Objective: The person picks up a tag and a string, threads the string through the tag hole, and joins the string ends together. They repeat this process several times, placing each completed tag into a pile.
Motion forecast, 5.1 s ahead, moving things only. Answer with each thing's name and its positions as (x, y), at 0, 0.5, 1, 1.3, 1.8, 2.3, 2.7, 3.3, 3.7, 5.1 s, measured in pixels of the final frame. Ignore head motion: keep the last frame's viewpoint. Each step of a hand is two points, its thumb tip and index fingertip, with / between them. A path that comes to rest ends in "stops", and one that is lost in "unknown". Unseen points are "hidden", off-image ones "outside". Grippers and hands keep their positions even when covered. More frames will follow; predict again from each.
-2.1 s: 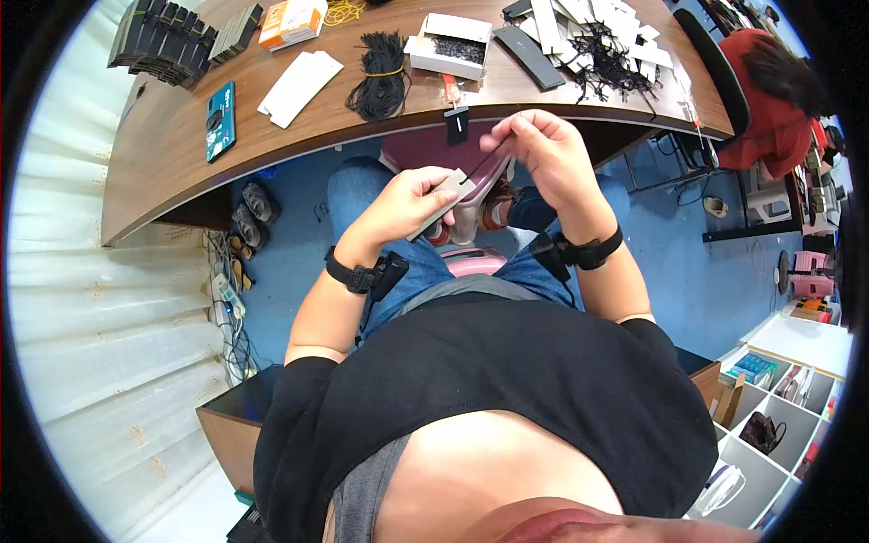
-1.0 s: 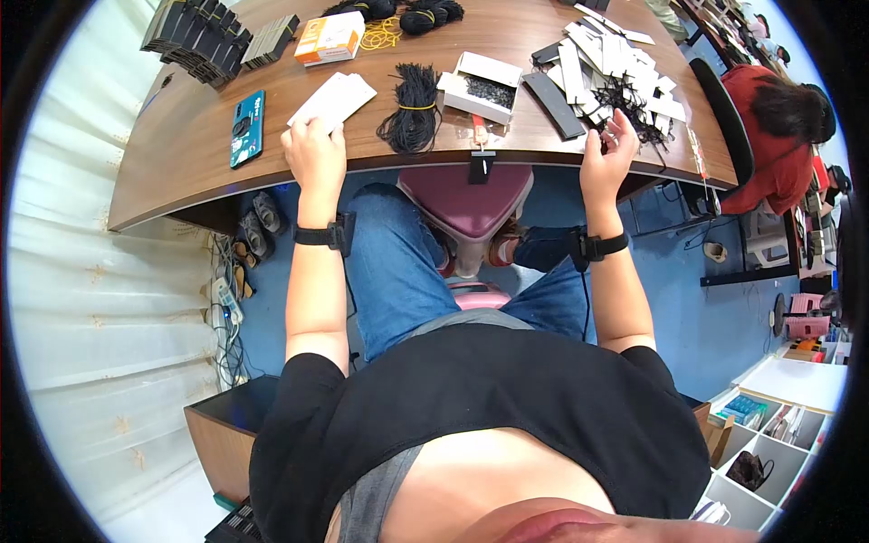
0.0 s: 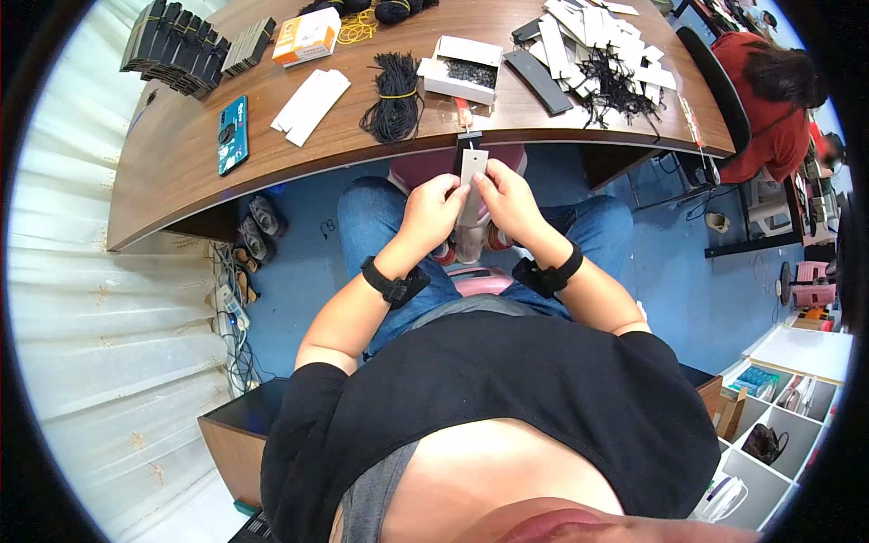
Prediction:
white paper tag: (471, 185) (475, 177) (471, 167) (462, 152) stops
black string: hidden hidden hidden hidden (391, 126) (396, 141) (420, 192) (438, 205) (435, 190) (460, 184)
left hand: (465, 189)/(463, 191) (467, 180)/(462, 179) (465, 175)/(459, 180) (452, 165)/(444, 165) (413, 179)/(423, 179) (393, 159)/(418, 163) (408, 157)/(430, 159) (427, 166)/(445, 169) (417, 157)/(441, 156) (466, 190)/(479, 208)
right hand: (477, 177)/(475, 173) (481, 173)/(488, 173) (476, 166)/(481, 168) (464, 151)/(476, 147) (394, 144)/(399, 140) (399, 154)/(410, 149) (435, 243)/(443, 237) (450, 245)/(456, 234) (447, 224)/(448, 217) (468, 181)/(457, 182)

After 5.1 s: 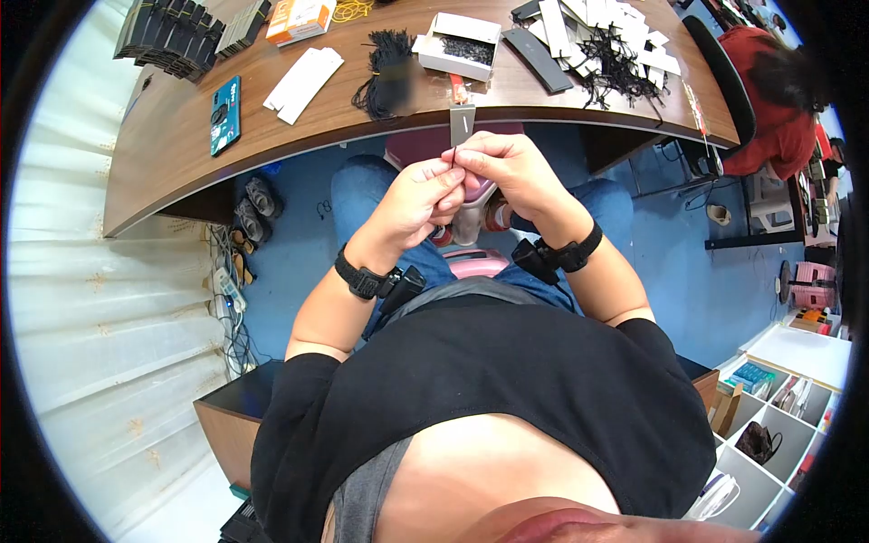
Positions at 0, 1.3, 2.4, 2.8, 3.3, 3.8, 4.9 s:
black string: (452, 160) (422, 132) (448, 152) (448, 152) (450, 160) (450, 169) (459, 180)
small black safety pin: hidden hidden (462, 147) (458, 151) (457, 163) (452, 169) (469, 177)
left hand: (458, 166)/(471, 186) (424, 131)/(444, 144) (450, 160)/(461, 171) (450, 160)/(462, 169) (455, 168)/(459, 187) (456, 182)/(455, 196) (453, 188)/(454, 205)
right hand: (460, 157)/(448, 158) (476, 24)/(478, 21) (481, 141)/(464, 118) (475, 150)/(457, 127) (463, 164)/(462, 164) (461, 167)/(460, 165) (486, 180)/(481, 173)

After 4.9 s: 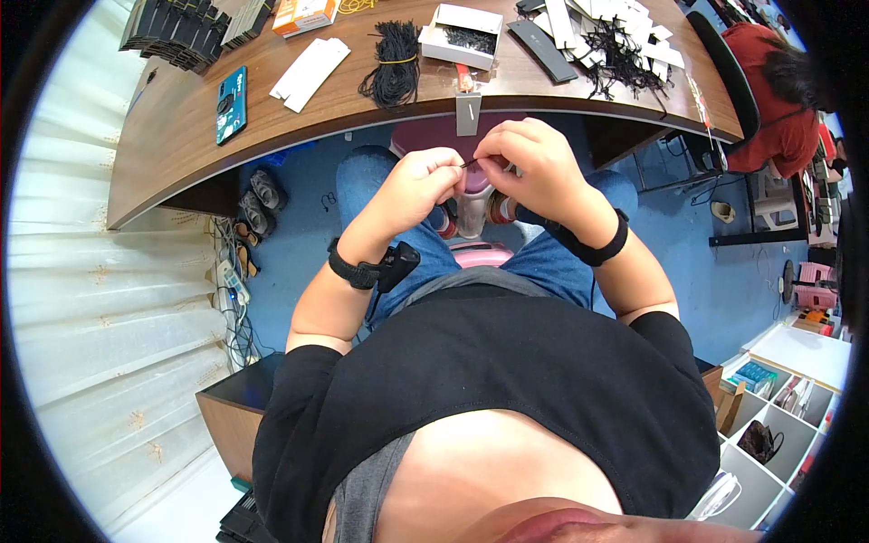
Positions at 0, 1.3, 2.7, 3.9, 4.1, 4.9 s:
left hand: (460, 172)/(460, 189) (472, 173)/(476, 163) (472, 179)/(476, 172) (471, 172)/(475, 168) (476, 173)/(478, 168) (468, 162)/(473, 153)
right hand: (493, 164)/(487, 156) (491, 167)/(492, 159) (486, 172)/(489, 166) (483, 167)/(483, 176) (487, 160)/(487, 168) (478, 161)/(480, 160)

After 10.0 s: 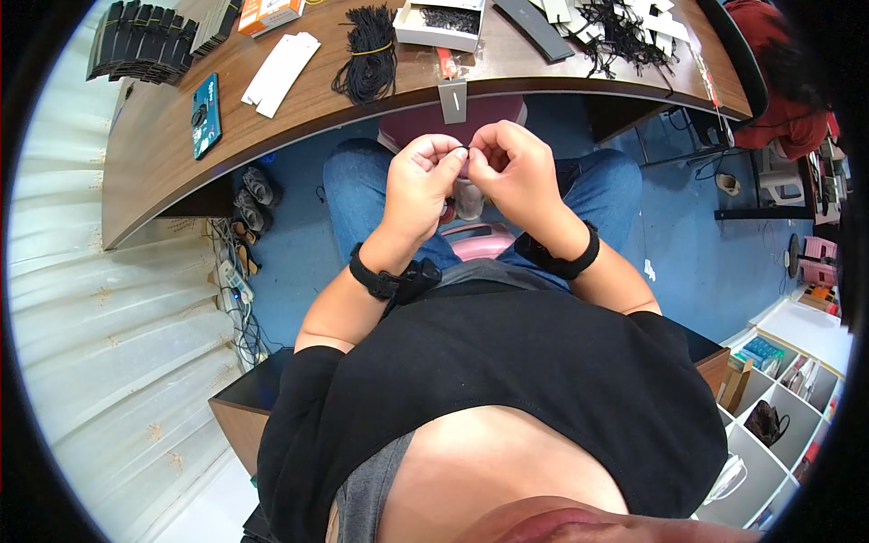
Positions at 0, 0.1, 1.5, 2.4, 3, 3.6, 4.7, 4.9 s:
black string: (462, 148) (462, 148) (455, 152) (473, 157) (471, 163) (472, 158) (467, 130) (461, 136)
small black safety pin: (468, 148) (468, 148) (473, 149) (489, 154) (495, 153) hidden hidden hidden
left hand: (462, 148)/(464, 144) (459, 147)/(464, 146) (455, 156)/(461, 148) (465, 162)/(465, 157) (443, 141)/(445, 137) (466, 157)/(471, 155) (458, 102)/(456, 110) (464, 124)/(472, 123)
right hand: (473, 155)/(476, 148) (472, 157)/(474, 149) (481, 146)/(476, 153) (495, 152)/(494, 154) (499, 152)/(499, 153) (477, 167)/(476, 161) (475, 151)/(476, 166) (471, 160)/(472, 168)

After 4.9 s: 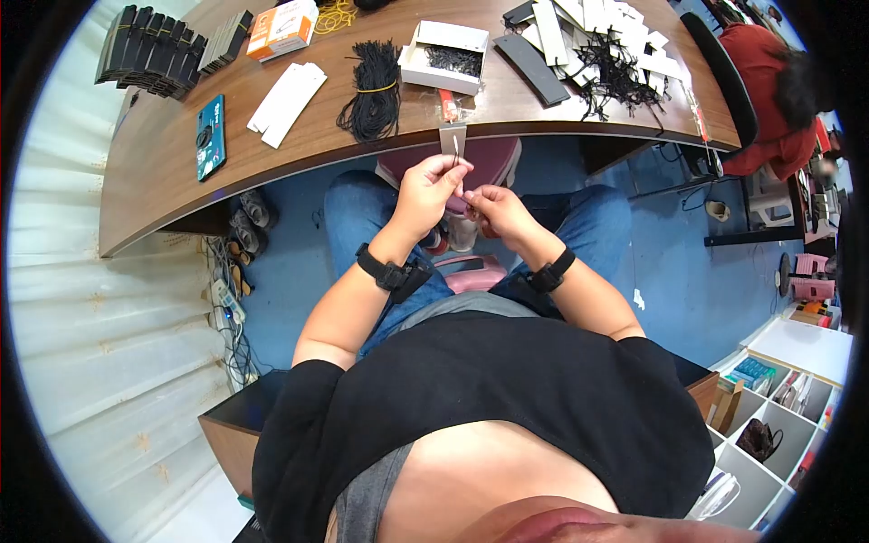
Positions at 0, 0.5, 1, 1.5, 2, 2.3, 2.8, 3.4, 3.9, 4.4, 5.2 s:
white paper tag: (452, 141) (431, 147) (447, 146) (441, 157) (445, 160) (449, 162) (453, 205) (456, 186) (443, 229) (467, 210) (471, 141)
black string: (459, 176) (451, 166) (454, 169) (454, 166) (457, 165) (456, 165) (447, 179) (461, 162) (441, 196) (469, 197) hidden
left hand: (463, 167)/(470, 165) (452, 184)/(459, 183) (460, 180)/(467, 182) (459, 180)/(465, 187) (461, 183)/(470, 184) (461, 182)/(470, 183) (458, 185)/(464, 192) (419, 188)/(424, 204) (433, 191)/(450, 196) (474, 235)/(482, 203) (435, 196)/(418, 141)
right hand: (467, 199)/(468, 207) (468, 147)/(462, 127) (458, 144)/(450, 132) (462, 155)/(456, 147) (462, 153)/(459, 139) (461, 158)/(463, 146) (458, 181)/(462, 173) (488, 149)/(475, 147) (450, 210)/(447, 191) (471, 185)/(463, 190) (524, 152)/(526, 151)

